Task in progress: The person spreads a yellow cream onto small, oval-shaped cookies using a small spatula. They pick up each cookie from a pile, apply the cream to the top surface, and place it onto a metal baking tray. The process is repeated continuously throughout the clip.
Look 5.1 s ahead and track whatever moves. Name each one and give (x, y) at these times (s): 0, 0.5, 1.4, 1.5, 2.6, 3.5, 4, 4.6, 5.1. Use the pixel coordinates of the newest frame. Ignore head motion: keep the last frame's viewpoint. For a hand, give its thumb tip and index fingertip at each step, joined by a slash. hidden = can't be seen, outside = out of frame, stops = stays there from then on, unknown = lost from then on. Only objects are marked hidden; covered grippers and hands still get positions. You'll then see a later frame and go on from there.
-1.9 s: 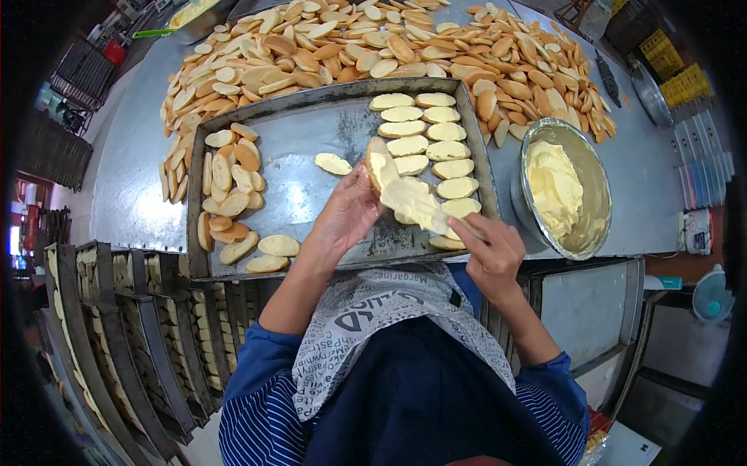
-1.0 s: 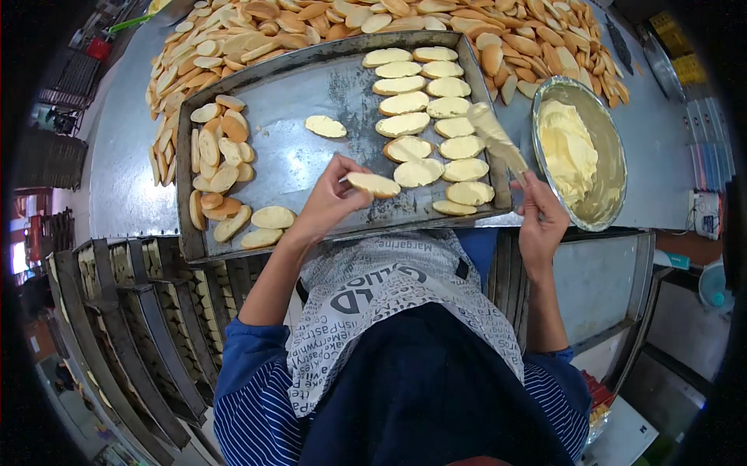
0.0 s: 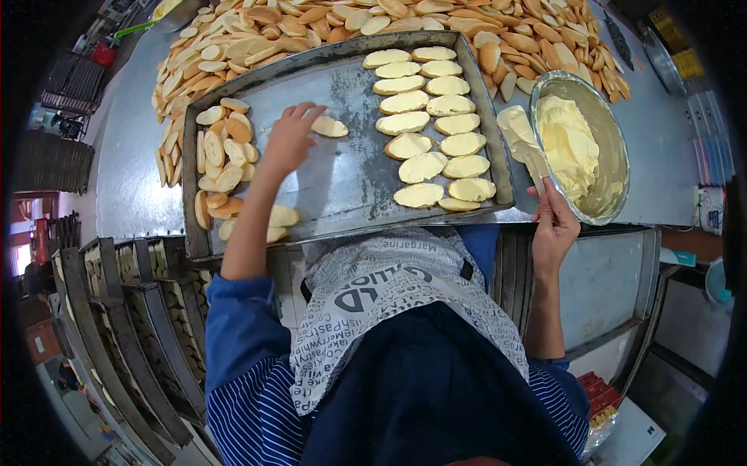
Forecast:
small spatula: (525, 146) (518, 149) (523, 141) (536, 139) (583, 160) (408, 144) (400, 159) (411, 100) (392, 158)
oval cookie: (329, 126) (344, 168) (405, 212) stops
oval cookie: (282, 216) (282, 216) (282, 216) (282, 216) (314, 150) (380, 148) (348, 134) (361, 150) (329, 111)
left hand: (320, 140)/(325, 110) (328, 179)/(330, 160) (388, 222)/(388, 206) (379, 216)/(378, 199) (315, 135)/(332, 138) (359, 138)/(383, 127) (326, 132)/(349, 117) (347, 149)/(358, 118) (331, 115)/(323, 86)
right hand: (544, 194)/(543, 176) (539, 193)/(538, 173) (542, 189)/(543, 171) (554, 189)/(556, 169) (602, 183)/(597, 173) (469, 195)/(448, 163) (485, 206)/(454, 176) (467, 155)/(448, 122) (471, 180)/(433, 157)

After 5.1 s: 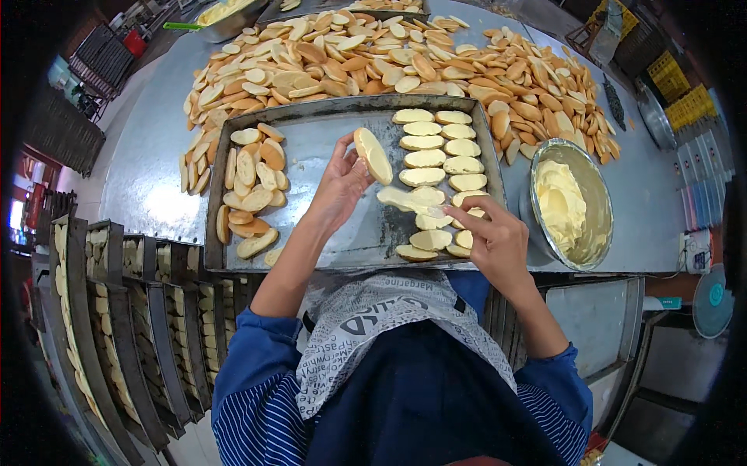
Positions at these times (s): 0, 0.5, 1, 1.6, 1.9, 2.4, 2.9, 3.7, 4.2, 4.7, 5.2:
small spatula: (418, 204) (427, 152) (436, 162) (467, 168) (458, 165) (463, 169) (447, 166) (404, 150) (396, 173) (406, 188) (430, 133)
oval cookie: (373, 156) (393, 144) (362, 126) (371, 115) stops
oval cookie: (272, 154) (272, 154) (272, 154) (272, 154) (273, 147) (274, 132) (276, 115) (372, 153) (361, 148) (343, 143) (370, 151)
left hand: (370, 159)/(364, 133) (388, 158)/(388, 126) (361, 137)/(348, 122) (323, 132)/(307, 116) (268, 155)/(255, 145) (269, 152)/(263, 141) (283, 123)/(265, 108) (359, 153)/(376, 150) (345, 154)/(360, 147) (332, 152)/(340, 140) (361, 157)/(363, 143)
right hand: (480, 227)/(452, 206) (477, 183)/(457, 161) (474, 185)/(462, 169) (495, 198)/(490, 186) (488, 196)/(483, 183) (490, 201)/(486, 187) (477, 200)/(472, 185) (437, 185)/(431, 169) (456, 204)/(428, 179) (465, 219)/(439, 194) (469, 176)/(455, 144)

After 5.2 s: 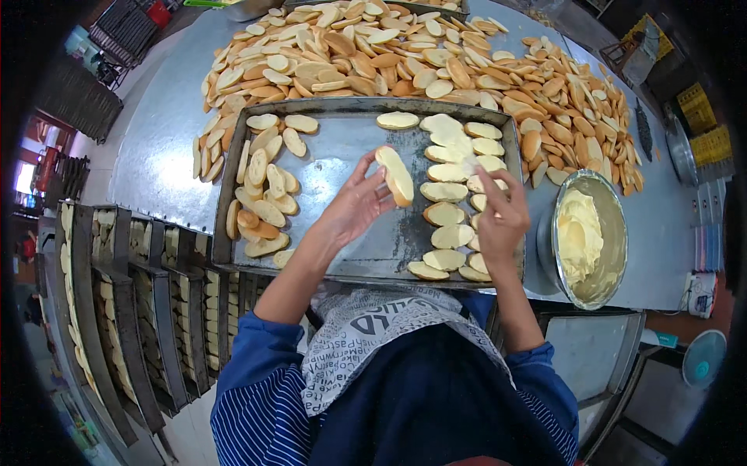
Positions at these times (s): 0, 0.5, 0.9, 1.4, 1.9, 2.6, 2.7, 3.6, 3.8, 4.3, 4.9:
small spatula: (459, 151) (584, 207) (576, 241) (596, 235) (441, 177) (424, 189) (431, 198) (457, 156) (500, 171) (591, 212) (578, 242)
oval cookie: (394, 176) (398, 136) stops
oval cookie: (301, 122) (301, 122) (308, 116) (315, 111) (409, 176) (393, 174) (380, 168) (384, 172) (385, 156) (404, 153) (404, 153)
left hand: (383, 169)/(387, 152) (393, 152)/(375, 131) (316, 125)/(314, 111) (317, 117)/(307, 108) (379, 150)/(404, 149) (375, 165)/(392, 156) (363, 163)/(379, 151) (372, 165)/(376, 150) (379, 163)/(367, 147) (346, 138)/(336, 123) (265, 127)/(255, 106)
right hand: (493, 201)/(483, 169) (588, 250)/(593, 232) (586, 257)/(584, 248) (607, 254)/(605, 245) (476, 212)/(471, 196) (472, 231)/(454, 205) (492, 238)/(470, 210) (489, 207)/(478, 177) (520, 217)/(518, 190) (596, 252)/(600, 237) (591, 255)/(589, 245)

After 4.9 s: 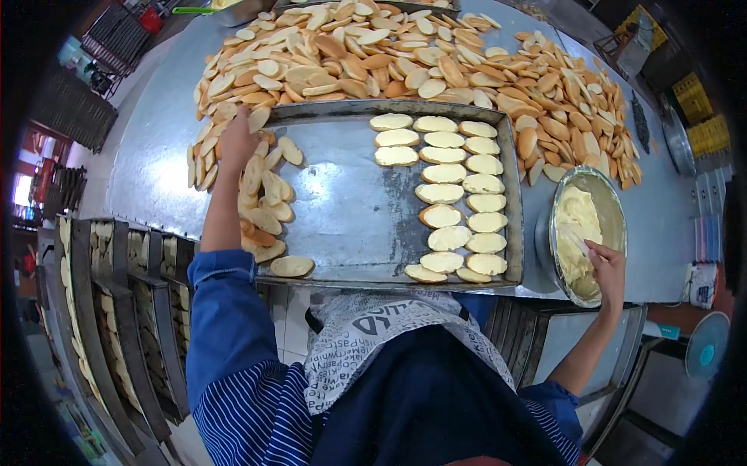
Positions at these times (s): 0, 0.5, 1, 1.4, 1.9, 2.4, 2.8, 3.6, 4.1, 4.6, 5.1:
small spatula: (577, 240) (581, 239) (575, 249) (566, 220) (445, 185) (444, 199) (441, 205) (526, 176) (607, 216) (593, 228) (579, 242)
oval cookie: (258, 119) (336, 137) (358, 160) (406, 173) (425, 181) (392, 172) (386, 171) (381, 177) (398, 174) stops
oval cookie: hidden hidden hidden hidden (253, 175) (253, 175) (253, 175) (253, 175) (253, 175) (253, 175) (254, 155)
left hand: (259, 133)/(248, 112) (315, 139)/(328, 132) (323, 158)/(342, 149) (371, 167)/(393, 163) (403, 177)/(415, 164) (378, 172)/(387, 157) (373, 172)/(379, 154) (376, 182)/(364, 164) (387, 188)/(374, 164) (340, 165)/(328, 154) (267, 161)/(263, 151)
right hand: (590, 252)/(588, 242) (596, 258)/(596, 246) (590, 267)/(587, 257) (581, 255)/(579, 240) (484, 232)/(479, 207) (502, 243)/(482, 213) (490, 249)/(475, 223) (538, 234)/(542, 207) (604, 259)/(613, 241) (598, 258)/(600, 243) (595, 254)/(592, 247)

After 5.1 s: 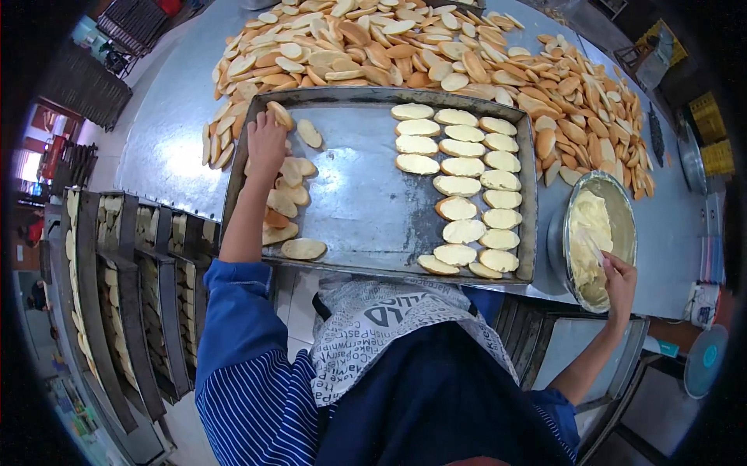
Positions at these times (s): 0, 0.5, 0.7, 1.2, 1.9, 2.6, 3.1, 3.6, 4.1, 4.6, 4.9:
small spatula: (591, 247) (602, 244) (600, 243) (570, 209) (446, 184) (454, 194) (442, 181) (527, 197) (591, 245) (602, 238) (618, 227)
oval cookie: (274, 133) (277, 114) (292, 113) (384, 139) (433, 168) (413, 164) (411, 166) (404, 183) (415, 181) stops
oval cookie: hidden hidden hidden hidden (312, 165) (312, 165) (312, 165) (312, 165) (312, 165) (312, 165) (338, 168)
left hand: (284, 143)/(281, 132) (276, 107)/(275, 112) (294, 109)/(298, 112) (363, 125)/(385, 126) (410, 160)/(428, 150) (398, 156)/(411, 134) (400, 161)/(405, 137) (395, 195)/(390, 173) (340, 163)/(335, 144) (301, 175)/(303, 152) (297, 153)/(300, 137)
right hand: (605, 261)/(602, 254) (614, 263)/(613, 256) (613, 265)/(611, 259) (586, 249)/(585, 238) (487, 235)/(478, 209) (510, 245)/(497, 217) (501, 227)/(485, 201) (552, 239)/(553, 225) (599, 260)/(600, 251) (615, 255)/(611, 248) (621, 261)/(620, 250)

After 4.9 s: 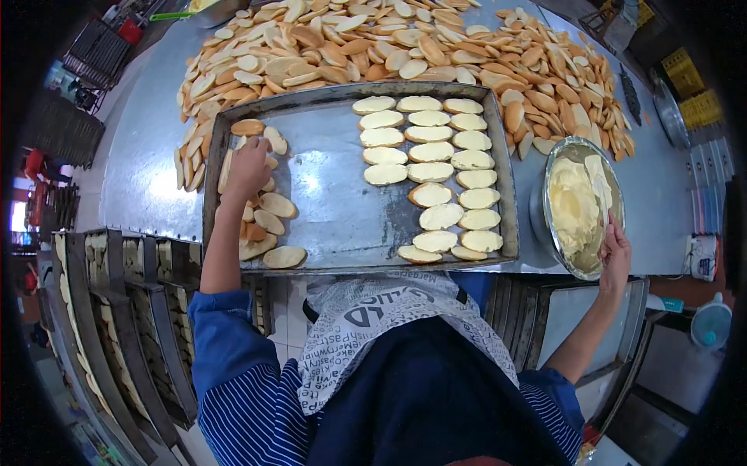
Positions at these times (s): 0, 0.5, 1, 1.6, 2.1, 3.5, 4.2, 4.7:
small spatula: (601, 190) (477, 175) (421, 175) (410, 189) (410, 196) (494, 175) (573, 218) (586, 206)
oval cookie: (300, 173) (343, 172) (380, 184) (357, 168) (353, 162) (372, 200) (387, 193) (387, 193)
oval cookie: (277, 205) (277, 205) (277, 205) (277, 205) (277, 205) (277, 205) (277, 205) (315, 161)
left hand: (267, 164)/(267, 147) (339, 150)/(344, 148) (364, 172)/(384, 163) (341, 163)/(360, 149) (339, 156)/(355, 144) (364, 214)/(355, 192) (269, 212)/(275, 196) (308, 158)/(315, 158)
right hand: (609, 224)/(607, 213) (502, 219)/(498, 205) (455, 210)/(448, 195) (473, 221)/(442, 196) (472, 220)/(445, 200) (534, 216)/(522, 189) (583, 227)/(578, 213) (600, 228)/(597, 215)

